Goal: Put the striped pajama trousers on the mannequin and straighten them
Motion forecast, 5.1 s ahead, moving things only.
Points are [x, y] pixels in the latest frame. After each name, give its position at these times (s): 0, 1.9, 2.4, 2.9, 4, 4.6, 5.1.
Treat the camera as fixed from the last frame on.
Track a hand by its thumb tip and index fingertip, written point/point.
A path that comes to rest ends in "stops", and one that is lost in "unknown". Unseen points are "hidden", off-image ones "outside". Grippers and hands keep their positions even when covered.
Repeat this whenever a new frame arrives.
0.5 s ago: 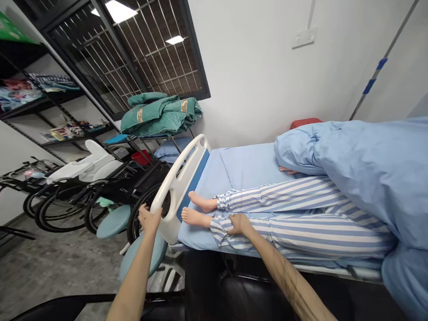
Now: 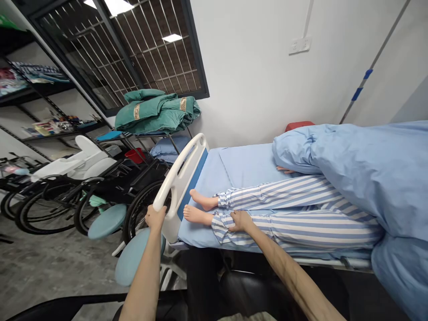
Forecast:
blue and white striped pajama trousers: [301, 213] [291, 211] [290, 211] [284, 208] [275, 204] [269, 202] [269, 204]
right hand: [231, 230]/[233, 217] [224, 209]/[224, 211] [226, 209]/[228, 213] [217, 193]/[219, 197] [220, 185]/[224, 190] [226, 182]/[224, 190] [225, 181]/[227, 189]

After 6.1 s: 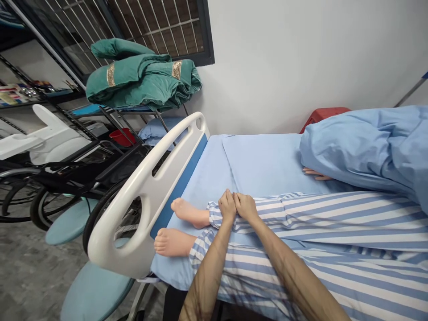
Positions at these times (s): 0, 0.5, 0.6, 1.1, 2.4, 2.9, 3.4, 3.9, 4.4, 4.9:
left hand: [227, 190]/[233, 198] [225, 183]/[232, 191] [229, 184]/[236, 193] [232, 185]/[238, 194] [256, 181]/[254, 193] [259, 236]/[257, 240] [251, 213]/[247, 222] [252, 187]/[254, 198] [254, 183]/[251, 194] [267, 181]/[269, 193]
right hand: [234, 192]/[235, 201] [240, 187]/[237, 197] [242, 185]/[239, 196] [242, 188]/[244, 200] [258, 184]/[260, 196] [243, 198]/[249, 203] [238, 202]/[242, 198] [254, 181]/[259, 192] [267, 182]/[271, 193] [267, 181]/[267, 191]

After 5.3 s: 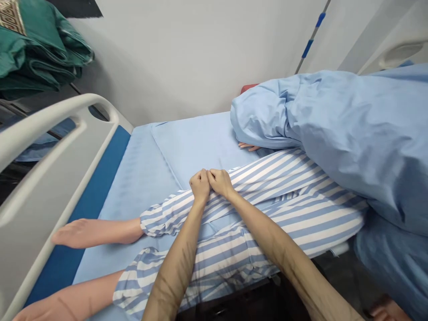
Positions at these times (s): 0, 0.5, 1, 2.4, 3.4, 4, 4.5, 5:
blue and white striped pajama trousers: [254, 214] [253, 215] [249, 212] [248, 211] [248, 209] [249, 210] [245, 207] [248, 208]
left hand: [204, 171]/[204, 183] [212, 167]/[214, 178] [215, 165]/[216, 178] [231, 161]/[230, 171] [228, 160]/[233, 172] [235, 155]/[235, 164] [238, 156]/[240, 167] [244, 150]/[246, 160]
right hand: [208, 171]/[213, 181] [215, 163]/[219, 174] [218, 163]/[218, 174] [236, 152]/[234, 164] [236, 149]/[235, 163] [239, 153]/[240, 165] [244, 148]/[246, 160] [248, 148]/[248, 160]

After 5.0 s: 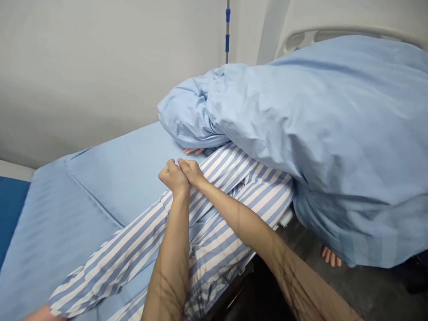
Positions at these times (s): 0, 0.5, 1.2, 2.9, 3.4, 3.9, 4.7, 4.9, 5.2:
blue and white striped pajama trousers: [194, 223] [196, 218] [204, 213] [204, 215] [203, 215] [207, 213] [207, 221] [210, 222] [201, 226]
left hand: [173, 163]/[178, 173] [178, 166]/[182, 176] [186, 163]/[192, 173] [199, 154]/[203, 165] [203, 154]/[205, 164] [209, 155]/[211, 166] [122, 200]/[127, 215] [43, 244]/[42, 260] [79, 255]/[78, 275]

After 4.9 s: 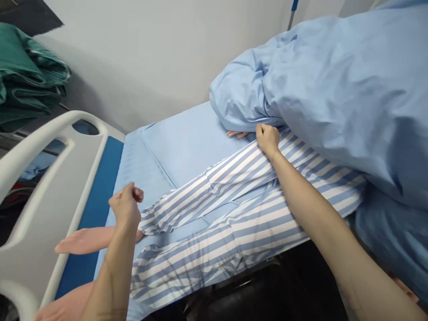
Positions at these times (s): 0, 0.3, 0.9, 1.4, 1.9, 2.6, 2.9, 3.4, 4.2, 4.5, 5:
blue and white striped pajama trousers: [244, 203] [237, 204] [234, 207] [227, 211] [227, 210] [225, 208] [231, 206] [228, 209] stops
left hand: [135, 183]/[134, 193] [151, 197]/[150, 210] [152, 199]/[157, 208] [151, 198]/[156, 208] [129, 189]/[133, 202] [155, 194]/[158, 204] [153, 189]/[155, 201] [161, 184]/[162, 196] [163, 178]/[169, 187] [166, 177]/[171, 189] [167, 169]/[171, 180]
right hand: [258, 124]/[256, 133] [259, 125]/[258, 136] [149, 176]/[161, 189] [147, 198]/[154, 207] [145, 194]/[156, 205] [137, 191]/[151, 200] [156, 184]/[163, 196] [156, 178]/[163, 190] [165, 176]/[171, 188] [167, 178]/[174, 189] [174, 170]/[181, 182]

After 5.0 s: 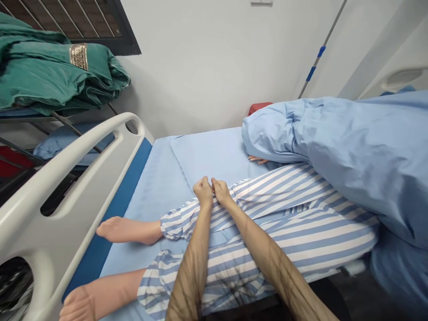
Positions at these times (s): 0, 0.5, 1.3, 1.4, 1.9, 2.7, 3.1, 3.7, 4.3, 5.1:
left hand: [206, 177]/[208, 187] [209, 180]/[210, 190] [214, 178]/[214, 188] [214, 178]/[215, 189] [216, 172]/[218, 183] [220, 172]/[221, 182] [223, 176]/[226, 186] [228, 172]/[230, 183] [227, 177]/[230, 187] [231, 174]/[234, 186]
right hand: [212, 178]/[214, 191] [211, 177]/[213, 189] [217, 173]/[219, 185] [217, 174]/[220, 186] [221, 175]/[223, 187] [224, 172]/[224, 183] [226, 167]/[229, 178] [231, 168]/[230, 179] [231, 170]/[233, 181] [235, 168]/[236, 179]

